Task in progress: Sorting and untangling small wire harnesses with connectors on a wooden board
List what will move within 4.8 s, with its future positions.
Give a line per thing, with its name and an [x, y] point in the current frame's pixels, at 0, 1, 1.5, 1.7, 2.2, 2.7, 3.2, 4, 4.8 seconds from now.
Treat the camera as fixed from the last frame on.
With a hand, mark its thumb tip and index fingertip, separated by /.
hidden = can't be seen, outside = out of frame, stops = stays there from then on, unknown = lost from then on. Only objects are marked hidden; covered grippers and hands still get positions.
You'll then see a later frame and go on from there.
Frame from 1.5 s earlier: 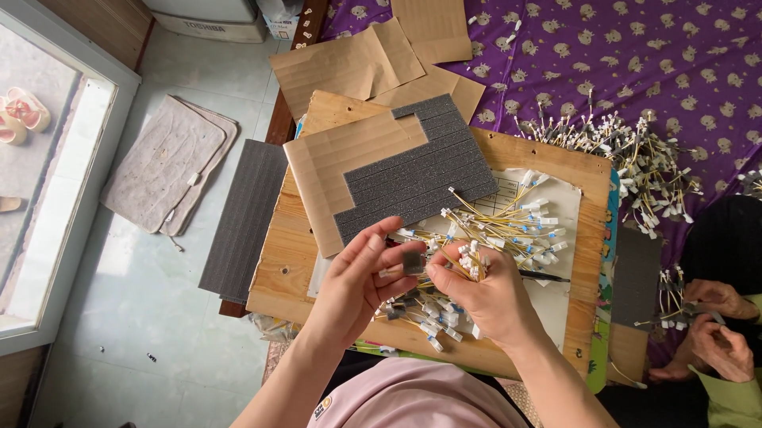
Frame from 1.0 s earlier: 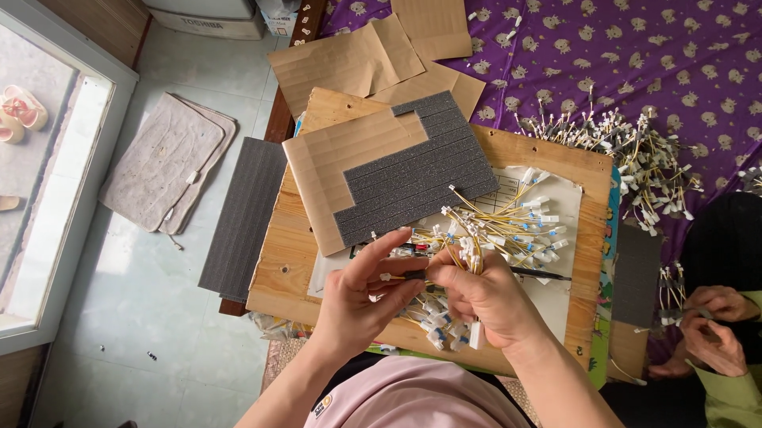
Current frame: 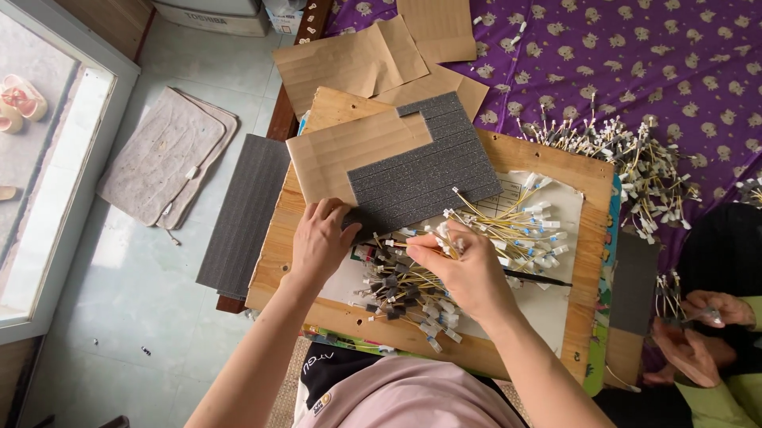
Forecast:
bundle of yellow wire harnesses: [451, 246] [444, 242] [442, 244] [443, 246] [473, 245] [477, 258] [469, 256] [489, 262] [449, 249]
yellow wire harness with white connectors: [411, 245] [404, 244] [405, 246] [405, 246] [416, 252] [412, 264] [413, 268] [389, 274] hidden
small gray foam strip: [352, 224] [391, 255] [407, 252] [406, 251] [416, 242] [415, 264] [418, 267] [392, 270] hidden
left hand: [359, 227]/[348, 211] [395, 267]/[390, 256] [410, 253]/[409, 259] [412, 250]/[410, 261] [386, 241]/[419, 259] [426, 277]/[414, 241] [415, 288]/[409, 220] [397, 277]/[396, 255] [377, 237]/[381, 236]
right hand: [411, 247]/[409, 245] [415, 252]/[409, 244] [423, 256]/[415, 244] [422, 256]/[417, 244] [431, 261]/[432, 257] [431, 272]/[430, 269] [433, 270]/[434, 278] [458, 246]/[448, 233] [411, 250]/[411, 251]

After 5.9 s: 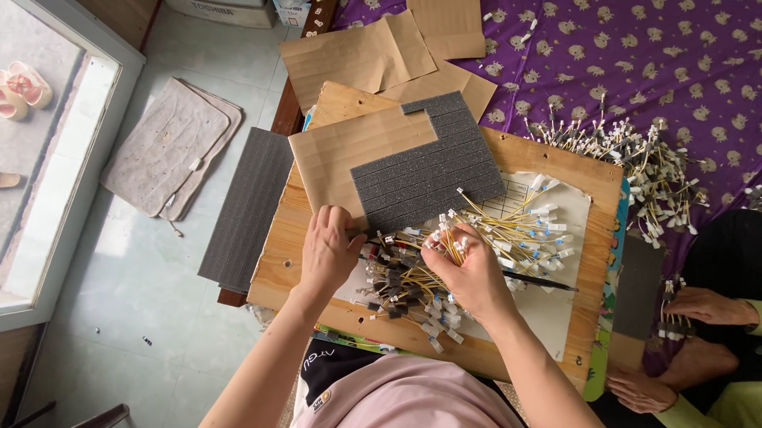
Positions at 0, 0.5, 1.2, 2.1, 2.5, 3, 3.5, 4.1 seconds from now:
bundle of yellow wire harnesses: [452, 246] [453, 246] [452, 247] [468, 245] [474, 252] [470, 260] [472, 259] [504, 266]
yellow wire harness with white connectors: [412, 244] [411, 247] [411, 247] [412, 257] [411, 259] [411, 271] [406, 281] hidden
small gray foam strip: hidden [408, 256] [412, 253] [413, 242] [416, 260] [415, 269] [418, 277] hidden
left hand: [363, 241]/[346, 229] [410, 264]/[391, 253] [412, 255]/[388, 258] [379, 229]/[423, 236] [422, 273]/[411, 226] [417, 295]/[408, 221] [424, 285]/[426, 261] [381, 241]/[365, 238]
right hand: [425, 247]/[431, 248] [425, 248]/[431, 250] [423, 250]/[427, 254] [430, 254]/[435, 261] [431, 264]/[430, 256] [428, 271]/[432, 275] [432, 274]/[436, 276] [469, 253]/[449, 245]

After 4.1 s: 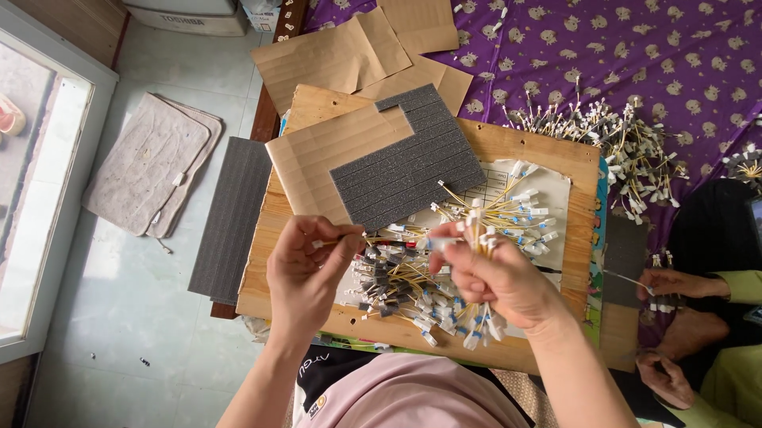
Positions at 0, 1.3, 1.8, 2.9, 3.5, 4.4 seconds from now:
bundle of yellow wire harnesses: [481, 256] [422, 232] [436, 236] [434, 241] [460, 250] [464, 252]
yellow wire harness with white connectors: [387, 241] [389, 240] [393, 243] [391, 245] [402, 266] [397, 273]
small gray foam strip: hidden hidden hidden [391, 250] [402, 262] [404, 270]
left hand: [357, 241]/[341, 239] [352, 225]/[349, 221] [336, 231]/[342, 241] [395, 243]/[352, 217] [374, 243]/[412, 252] [407, 285]/[395, 216]
right hand: [445, 245]/[426, 239] [404, 243]/[407, 241] [408, 248]/[409, 242] [410, 258]/[406, 244] [420, 270]/[419, 270] [420, 269]/[420, 279]

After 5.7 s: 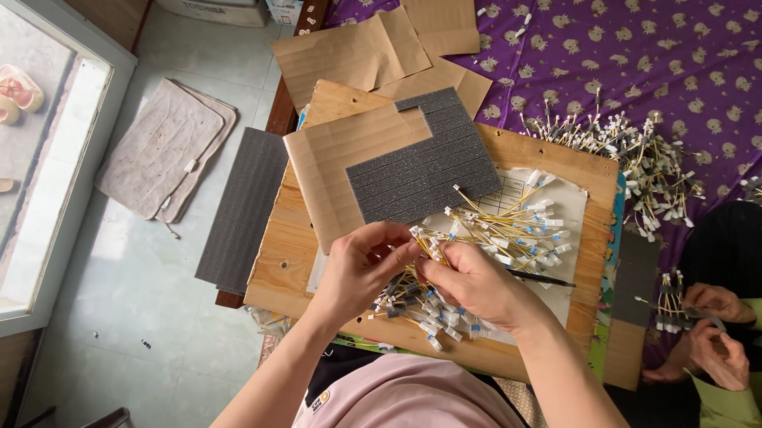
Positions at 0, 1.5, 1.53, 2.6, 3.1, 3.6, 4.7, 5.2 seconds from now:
bundle of yellow wire harnesses: [437, 253] [445, 248] [444, 248] [444, 248] [456, 245] [472, 256] [470, 274] [498, 251]
yellow wire harness with white connectors: hidden [404, 244] [404, 245] [405, 246] [406, 254] [411, 262] [403, 263] [388, 266]
small gray foam strip: [360, 172] [360, 177] [360, 177] [406, 252] [411, 250] [415, 263] [401, 261] hidden
left hand: [417, 249]/[414, 246] [364, 186]/[348, 177] [364, 186]/[347, 176] [404, 256]/[381, 254] [401, 256]/[405, 285] [423, 274]/[425, 242] [405, 268]/[399, 253] [382, 272]/[388, 260]
right hand: [422, 266]/[422, 281] [418, 251]/[421, 245] [418, 252]/[421, 245] [419, 255]/[420, 246] [428, 253]/[428, 257] [434, 267]/[433, 266] [451, 241]/[425, 245] [469, 246]/[452, 214]

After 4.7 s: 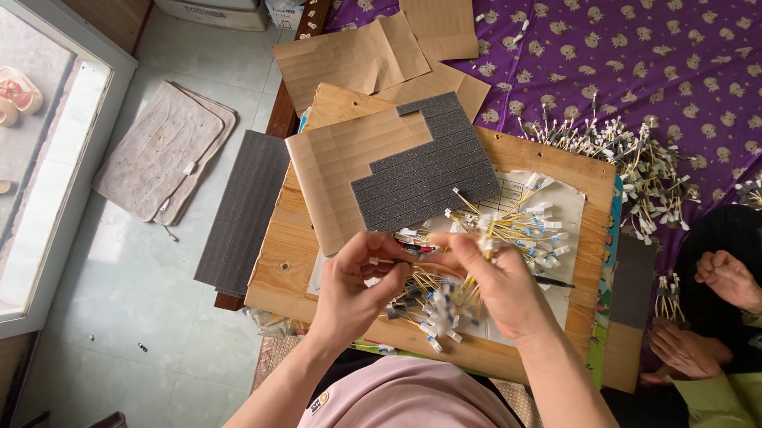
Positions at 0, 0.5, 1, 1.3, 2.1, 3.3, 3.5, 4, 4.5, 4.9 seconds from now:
bundle of yellow wire harnesses: [473, 273] [501, 251] [495, 259] [442, 263] [443, 244] [446, 245] [445, 244] [447, 247] [468, 257] [479, 258]
yellow wire harness with white connectors: [406, 263] [390, 266] hidden hidden hidden hidden hidden hidden hidden hidden
yellow wire harness with white connectors: hidden hidden hidden hidden [405, 244] [407, 245] [407, 245] [408, 244] [411, 261] [415, 251]
small gray foam strip: [364, 184] [364, 184] [364, 184] [364, 184] [364, 185] [410, 252] [408, 251] [409, 248] [416, 248] [421, 253]
left hand: [408, 267]/[402, 253] [384, 272]/[391, 260] [381, 270]/[384, 262] [428, 266]/[426, 261] [368, 190]/[364, 175] [406, 260]/[361, 208] [405, 258]/[363, 208] [410, 244]/[352, 208] [372, 227]/[419, 238] [425, 264]/[420, 231]
right hand: [454, 241]/[428, 244] [472, 245]/[454, 215] [471, 256]/[450, 231] [421, 287]/[403, 289] [419, 249]/[421, 241] [422, 252]/[417, 242] [421, 252]/[417, 242] [422, 255]/[420, 241] [437, 267]/[436, 260] [437, 264]/[435, 259]

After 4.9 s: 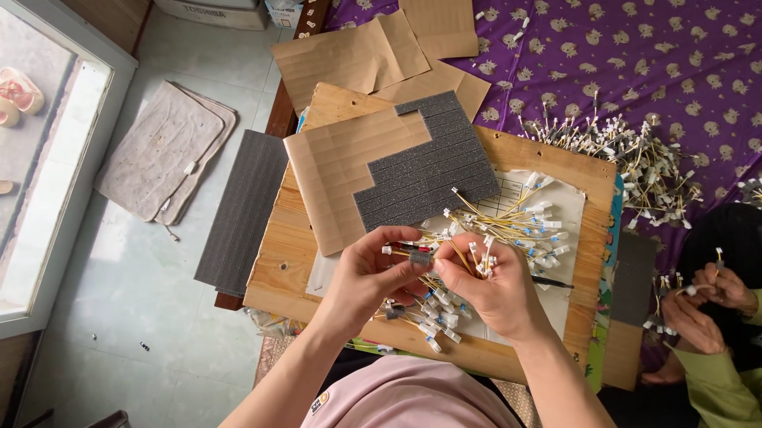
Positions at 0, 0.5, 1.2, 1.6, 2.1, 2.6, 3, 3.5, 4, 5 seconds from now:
bundle of yellow wire harnesses: [479, 262] [471, 259] [485, 259] [443, 253] [438, 248] [440, 248] [444, 246] [445, 246] [445, 247] [471, 262]
yellow wire harness with white connectors: hidden hidden hidden [403, 247] [403, 246] [401, 245] [408, 244] [404, 246] [404, 247] [411, 265]
small gray foam strip: [366, 195] [366, 195] [366, 195] [366, 195] [365, 196] [364, 205] [346, 218] [402, 253] [405, 251] [417, 254]
left hand: [425, 268]/[420, 234] [417, 274]/[404, 206] [386, 274]/[390, 269] [388, 239]/[392, 235] [361, 214]/[357, 196] [372, 213]/[360, 201] [352, 227]/[338, 188] [406, 262]/[365, 212] [406, 255]/[366, 215] [376, 236]/[417, 247]
right hand: [436, 268]/[435, 263] [435, 263]/[436, 264] [459, 247]/[440, 259] [405, 248]/[404, 253] [412, 253]/[412, 241] [410, 252]/[410, 241] [411, 252]/[410, 242] [416, 255]/[410, 241] [417, 255]/[408, 242] [431, 274]/[431, 268]

